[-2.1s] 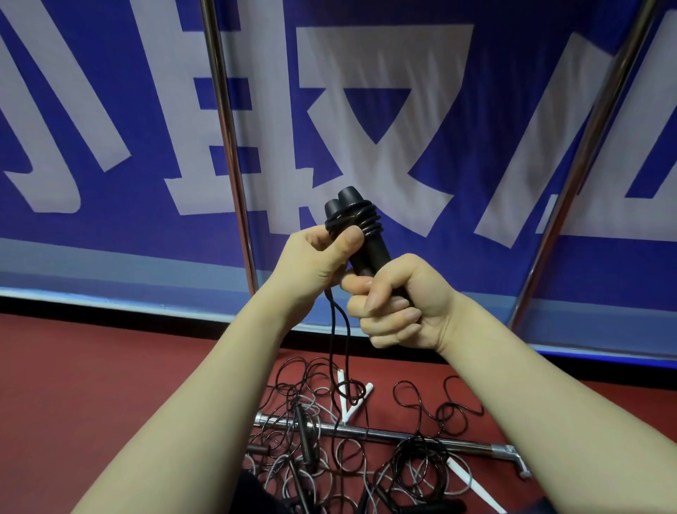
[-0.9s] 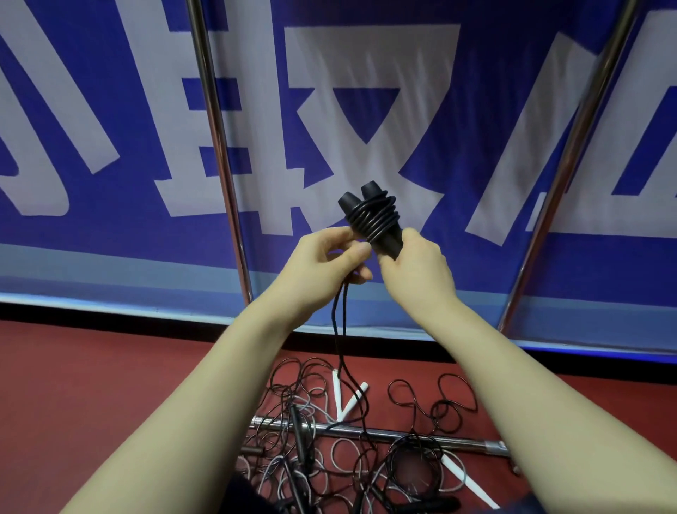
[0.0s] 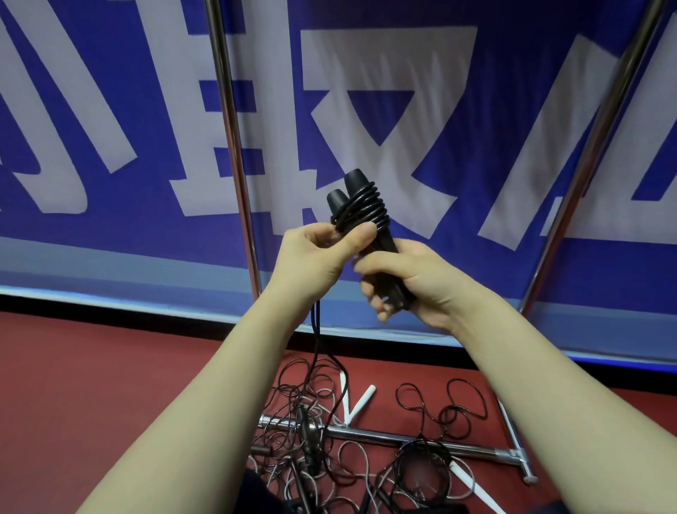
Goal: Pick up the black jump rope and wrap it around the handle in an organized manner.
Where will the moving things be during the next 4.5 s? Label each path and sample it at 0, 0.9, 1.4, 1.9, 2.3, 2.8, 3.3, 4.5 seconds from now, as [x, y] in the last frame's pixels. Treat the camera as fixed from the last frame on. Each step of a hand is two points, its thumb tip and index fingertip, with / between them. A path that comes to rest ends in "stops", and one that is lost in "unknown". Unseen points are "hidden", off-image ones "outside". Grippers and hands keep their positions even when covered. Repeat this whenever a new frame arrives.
black jump rope: [373, 240] [396, 232] [375, 238] [367, 236] [393, 234] [387, 238] [368, 226] [412, 223]
left hand: [372, 224]/[361, 248] [372, 242]/[378, 239] [370, 228]/[374, 235] [380, 226]/[356, 254] [375, 258]/[379, 248] [376, 243]/[382, 238] [363, 219]/[347, 245] [380, 253]/[386, 270]
right hand: [352, 271]/[354, 270] [383, 247]/[387, 252] [357, 269]/[366, 272] [380, 256]/[386, 245] [390, 259]/[396, 252] [387, 268]/[371, 267] [369, 251]/[380, 231] [421, 246]/[430, 231]

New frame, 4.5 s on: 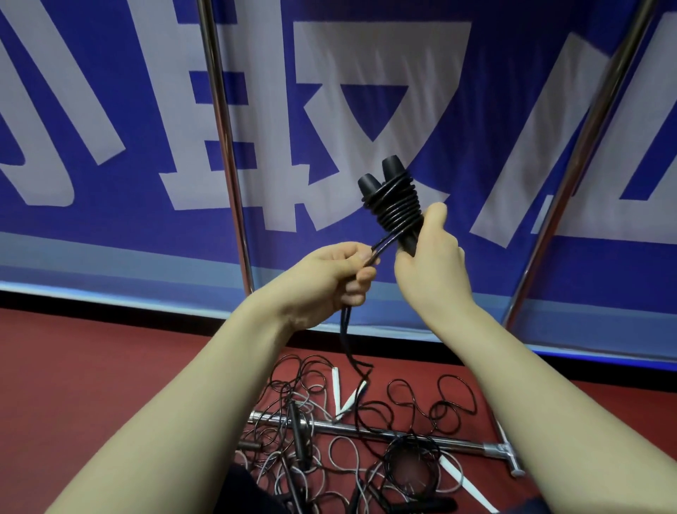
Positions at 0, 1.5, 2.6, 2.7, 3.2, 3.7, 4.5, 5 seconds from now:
black jump rope: [403, 219] [363, 224] [363, 227] [371, 229] [363, 218] [354, 219] [363, 212] [348, 208]
left hand: [371, 249]/[377, 266] [361, 223]/[354, 256] [363, 232]/[358, 260] [357, 241]/[369, 250] [360, 226]/[364, 223] [360, 219]/[351, 240] [344, 234]/[346, 218] [343, 221]/[354, 234]
right hand: [412, 243]/[421, 228] [388, 195]/[339, 244] [363, 252]/[368, 251] [364, 254]/[361, 253] [378, 268]/[352, 258] [367, 257]/[353, 256] [369, 231]/[358, 237] [363, 224]/[335, 243]

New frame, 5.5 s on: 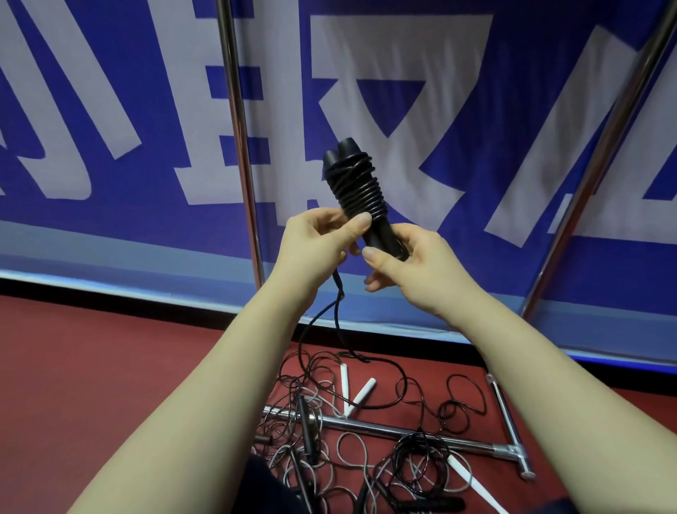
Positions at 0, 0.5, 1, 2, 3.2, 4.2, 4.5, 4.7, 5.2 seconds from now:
black jump rope: [366, 203] [378, 199] [369, 192] [356, 201] [372, 263] [398, 253] stops
left hand: [364, 217]/[362, 223] [374, 214]/[371, 217] [365, 210]/[377, 209] [376, 208]/[351, 224] [368, 279]/[346, 287] [365, 262]/[365, 260] [362, 248]/[368, 264] [371, 256]/[385, 270] [381, 230]/[380, 259]
right hand: [363, 251]/[366, 241] [374, 250]/[372, 245] [387, 233]/[367, 242] [378, 219]/[362, 246] [398, 273]/[363, 204] [380, 268]/[380, 248] [385, 274]/[391, 259] [396, 272]/[394, 249] [381, 277]/[392, 245]

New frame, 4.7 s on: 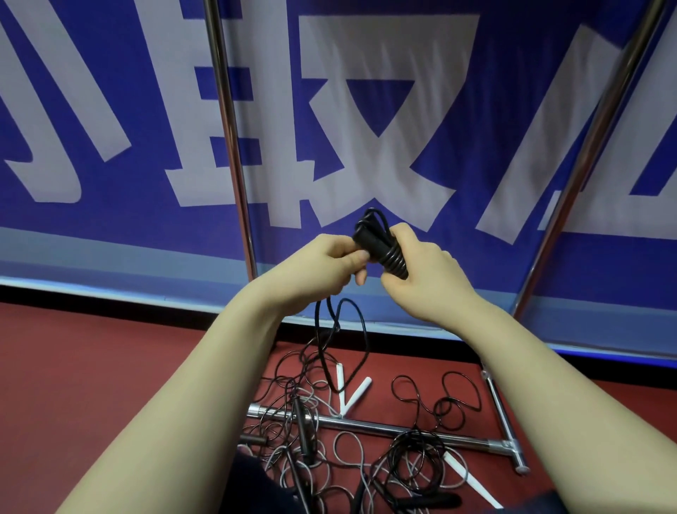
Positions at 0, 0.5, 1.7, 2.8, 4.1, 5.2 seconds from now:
black jump rope: [392, 260] [390, 255] [379, 252] [395, 252] [418, 254] [368, 263]
left hand: [362, 255]/[376, 268] [372, 229]/[371, 258] [372, 221]/[366, 250] [368, 224]/[358, 253] [378, 260]/[386, 278] [354, 230]/[346, 261]
right hand: [387, 271]/[385, 247] [372, 275]/[383, 244] [368, 266]/[378, 214] [369, 254]/[364, 234] [394, 269]/[397, 233] [362, 278]/[373, 240]

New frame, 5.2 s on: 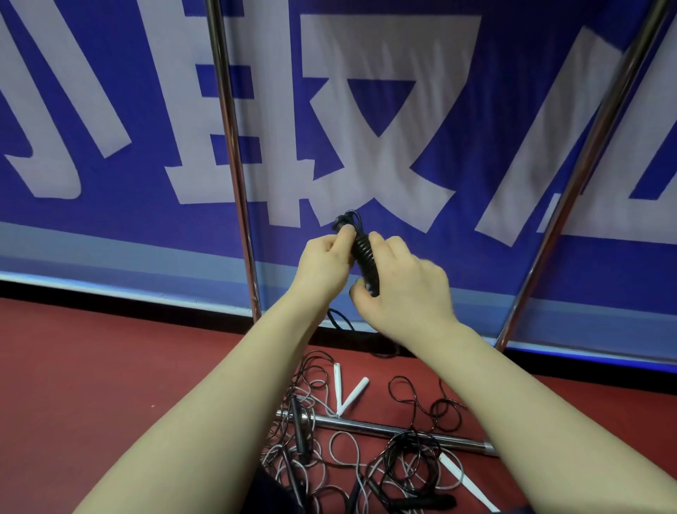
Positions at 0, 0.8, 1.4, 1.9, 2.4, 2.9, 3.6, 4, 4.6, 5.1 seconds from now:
black jump rope: [366, 263] [396, 243] [408, 240] [398, 248] [373, 262] [399, 260] [388, 256] [377, 263] [406, 239] [383, 302]
left hand: [352, 229]/[344, 261] [359, 213]/[366, 244] [366, 237]/[366, 254] [370, 220]/[380, 249] [355, 224]/[364, 250] [371, 227]/[364, 264] [384, 222]/[378, 265] [349, 222]/[340, 252] [368, 227]/[381, 249] [357, 301]/[354, 304]
right hand: [360, 278]/[371, 240] [383, 272]/[372, 214] [392, 268]/[388, 203] [398, 267]/[388, 204] [373, 250]/[371, 245] [373, 270]/[366, 221] [385, 266]/[404, 243] [358, 275]/[359, 263] [379, 251]/[390, 230] [385, 305]/[377, 298]

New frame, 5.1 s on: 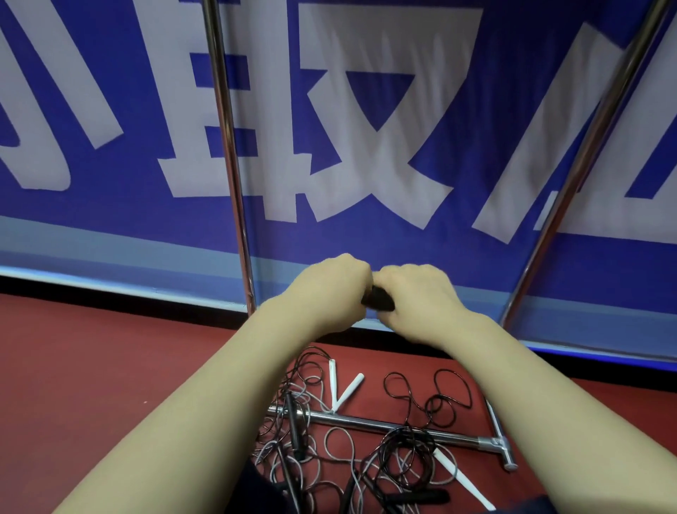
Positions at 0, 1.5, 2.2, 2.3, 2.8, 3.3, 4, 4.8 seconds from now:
black jump rope: [381, 299] [413, 275] [404, 257] [407, 237] [388, 227] [368, 237] [365, 236] [360, 249]
left hand: [355, 297]/[352, 300] [405, 259]/[408, 251] [389, 246]/[361, 220] [384, 229]/[352, 192] [388, 199]/[404, 176] [383, 202]/[386, 194] [362, 190]/[386, 206] [376, 193]/[403, 207]
right hand: [382, 301]/[374, 294] [401, 236]/[368, 251] [388, 222]/[371, 209] [393, 207]/[379, 190] [401, 196]/[401, 167] [414, 181]/[403, 192] [404, 199]/[403, 193] [400, 204]/[401, 198]

